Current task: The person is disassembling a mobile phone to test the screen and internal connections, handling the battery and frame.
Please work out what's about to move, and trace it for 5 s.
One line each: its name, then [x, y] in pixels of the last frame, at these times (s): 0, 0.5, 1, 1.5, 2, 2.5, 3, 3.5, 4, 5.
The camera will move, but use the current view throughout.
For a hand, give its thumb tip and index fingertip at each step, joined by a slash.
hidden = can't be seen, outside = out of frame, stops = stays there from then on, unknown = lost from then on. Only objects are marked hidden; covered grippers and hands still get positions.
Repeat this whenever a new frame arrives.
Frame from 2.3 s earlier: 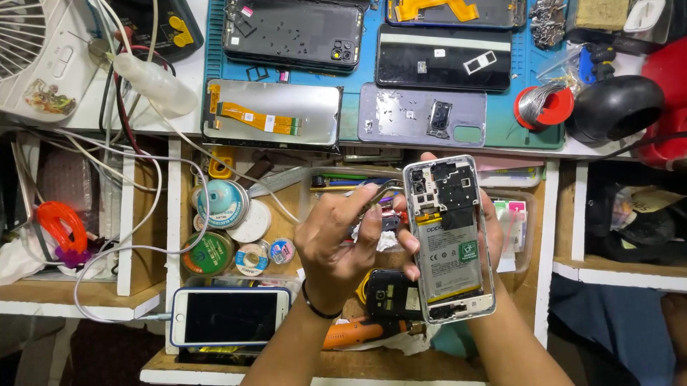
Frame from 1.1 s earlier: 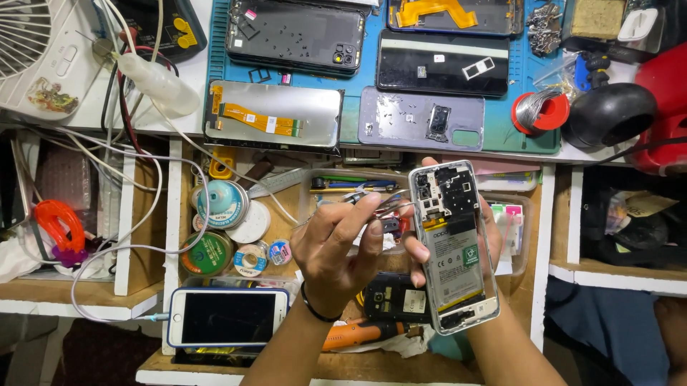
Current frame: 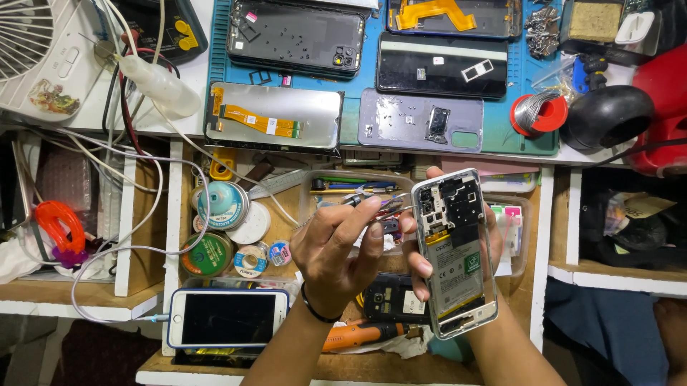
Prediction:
opened phone body with exposed battery: [455, 253] [444, 247] [441, 249] [440, 249] [442, 251] [431, 251] [435, 250] [439, 250] [485, 246] [441, 283]
white phone midframe: [455, 252] [444, 246] [441, 248] [440, 248] [442, 250] [431, 250] [435, 249] [439, 249] [485, 245] [441, 283]
curved metal tweezers: [380, 213] [389, 221] [388, 218] [388, 218] [377, 211] [366, 210] [366, 209] [363, 198] [363, 197] hidden
left hand: [376, 223]/[379, 199] [394, 231]/[396, 207] [394, 218]/[396, 199] [392, 217]/[394, 198] [383, 215]/[385, 206] [391, 230]/[379, 204] [390, 225]/[382, 202] [361, 209]/[367, 186] [372, 196]/[374, 188] [410, 214]/[418, 209]
right hand: [485, 207]/[430, 171] [490, 214]/[442, 166] [475, 225]/[440, 188] [473, 220]/[440, 176] [480, 208]/[422, 170] [456, 217]/[408, 177] [468, 205]/[405, 170] [474, 205]/[409, 168] [542, 191]/[440, 169] [467, 254]/[407, 195]

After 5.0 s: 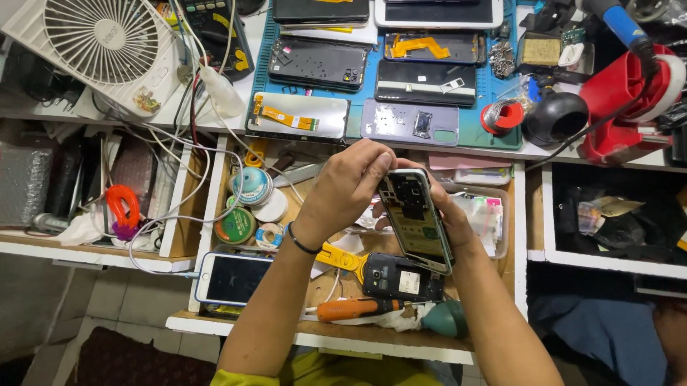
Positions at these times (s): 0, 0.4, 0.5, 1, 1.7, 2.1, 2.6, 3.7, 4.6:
opened phone body with exposed battery: [415, 220] [420, 222] [427, 231] [419, 247] [450, 163] [465, 178] [471, 178] [489, 187] [482, 190]
white phone midframe: [415, 220] [420, 222] [427, 231] [419, 247] [450, 163] [465, 178] [471, 178] [489, 187] [482, 190]
left hand: [387, 156]/[396, 160] [394, 174]/[404, 161] [390, 232]/[416, 153] [354, 235]/[399, 191] [421, 217]/[393, 151] [434, 237]/[409, 168] [433, 236]/[410, 171] [432, 224]/[420, 202] [424, 235]/[410, 211]
right hand: [434, 195]/[392, 161] [424, 187]/[379, 180] [430, 183]/[378, 199] [410, 190]/[364, 222] [507, 178]/[461, 127] [510, 184]/[479, 137] [510, 186]/[485, 134] [522, 204]/[520, 144] [509, 210]/[507, 145]

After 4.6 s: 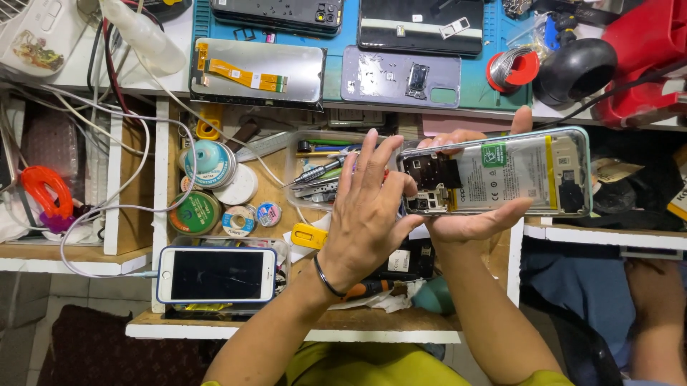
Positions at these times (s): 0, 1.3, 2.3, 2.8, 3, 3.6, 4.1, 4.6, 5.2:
opened phone body with exposed battery: [494, 173] [495, 153] [471, 150] [490, 154] [497, 159] [512, 161] [513, 163] [525, 173] [535, 185]
white phone midframe: [494, 173] [495, 153] [471, 150] [490, 154] [496, 158] [510, 160] [513, 162] [525, 172] [535, 184]
left hand: [421, 221]/[406, 196] [442, 229]/[416, 158] [432, 199]/[452, 209] [448, 228]/[453, 237] [442, 234]/[447, 238] [467, 247]/[484, 268] [468, 250]/[499, 256] [475, 266]/[497, 262] [449, 299]/[477, 315]
right hand: [532, 204]/[527, 114] [557, 165]/[499, 93] [498, 136]/[468, 109] [525, 156]/[479, 114] [524, 171]/[486, 120] [531, 168]/[500, 116] [519, 192]/[518, 134] [509, 204]/[537, 154] [497, 201]/[543, 170]

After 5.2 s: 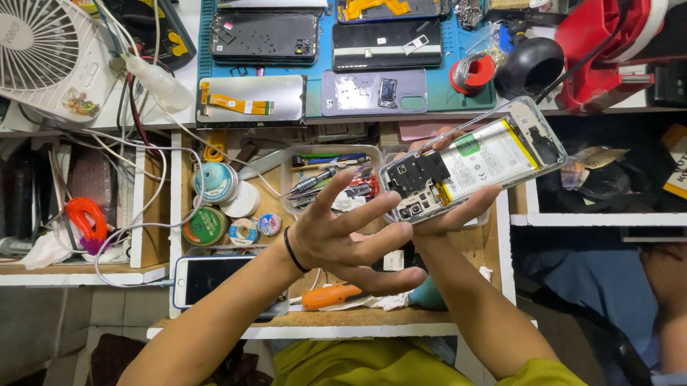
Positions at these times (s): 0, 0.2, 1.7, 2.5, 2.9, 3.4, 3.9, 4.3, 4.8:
opened phone body with exposed battery: [472, 161] [473, 161] [457, 162] [357, 222] [368, 182] [413, 145] [408, 145] [415, 143] [410, 147]
white phone midframe: [472, 160] [473, 160] [457, 162] [357, 222] [368, 182] [413, 145] [390, 139] [356, 117] [319, 112]
left hand: [412, 272]/[423, 275] [421, 245]/[439, 262] [414, 230]/[375, 122] [293, 192]/[384, 171] [336, 165]/[281, 35] [418, 210]/[357, 128] [391, 204]/[325, 132] [350, 185]/[313, 122] [280, 158]/[314, 117]
right hand: [450, 181]/[485, 149] [446, 195]/[484, 171] [472, 192]/[431, 135] [403, 154]/[314, 211] [392, 141]/[330, 152] [448, 135]/[418, 99] [442, 135]/[400, 106] [452, 127]/[414, 101] [451, 129]/[408, 108]

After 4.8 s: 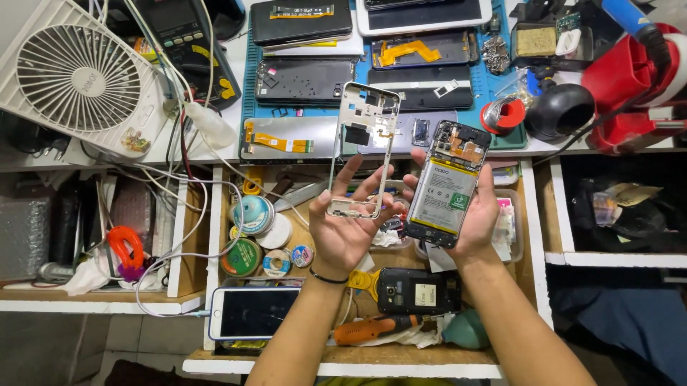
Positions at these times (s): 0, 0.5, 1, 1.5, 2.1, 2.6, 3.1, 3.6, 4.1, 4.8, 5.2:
opened phone body with exposed battery: [448, 183] [452, 182] [449, 184] [451, 181] [452, 181] [452, 180] [454, 180] [470, 178] [480, 182] [516, 180] [510, 178]
white phone midframe: [363, 151] [318, 148] [341, 147] [369, 150] [358, 145] [321, 139] [322, 142] [321, 148] [346, 142] [408, 142] [413, 136]
left hand: [326, 194]/[356, 155] [341, 197]/[316, 151] [371, 193]/[304, 153] [376, 199]/[316, 155] [374, 195]/[310, 154] [295, 190]/[324, 146] [304, 193]/[327, 148] [334, 204]/[326, 147] [358, 195]/[316, 147] [375, 177]/[410, 105] [379, 164]/[413, 97]
right hand: [488, 167]/[446, 147] [503, 171]/[445, 150] [504, 171]/[444, 149] [505, 169]/[445, 145] [509, 169]/[449, 142] [507, 169]/[449, 142] [509, 170]/[450, 143] [518, 170]/[477, 138] [523, 181]/[496, 153] [562, 192]/[540, 148] [549, 188]/[527, 146]

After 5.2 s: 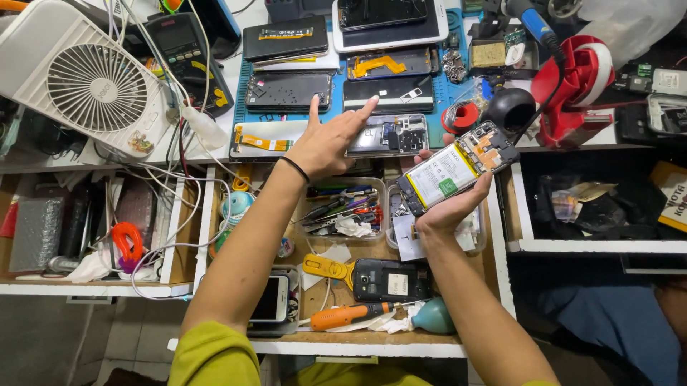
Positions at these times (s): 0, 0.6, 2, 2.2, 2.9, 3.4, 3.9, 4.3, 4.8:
opened phone body with exposed battery: [457, 168] [455, 167] [380, 180] [382, 181] [388, 182] [392, 190] [359, 188] stops
left hand: [347, 160]/[373, 100] [365, 154]/[359, 149] [370, 193]/[374, 187] [371, 195]/[376, 191] [371, 201]/[379, 196] [345, 177]/[353, 182] [353, 183]/[355, 172] [357, 183]/[363, 173] [360, 186]/[348, 174]
right hand: [487, 173]/[473, 141] [486, 171]/[470, 137] [401, 169]/[397, 150] [400, 167]/[399, 154] [399, 173]/[402, 148] [396, 175]/[394, 150] [366, 189]/[378, 150] [364, 192]/[376, 150] [365, 187]/[376, 147]

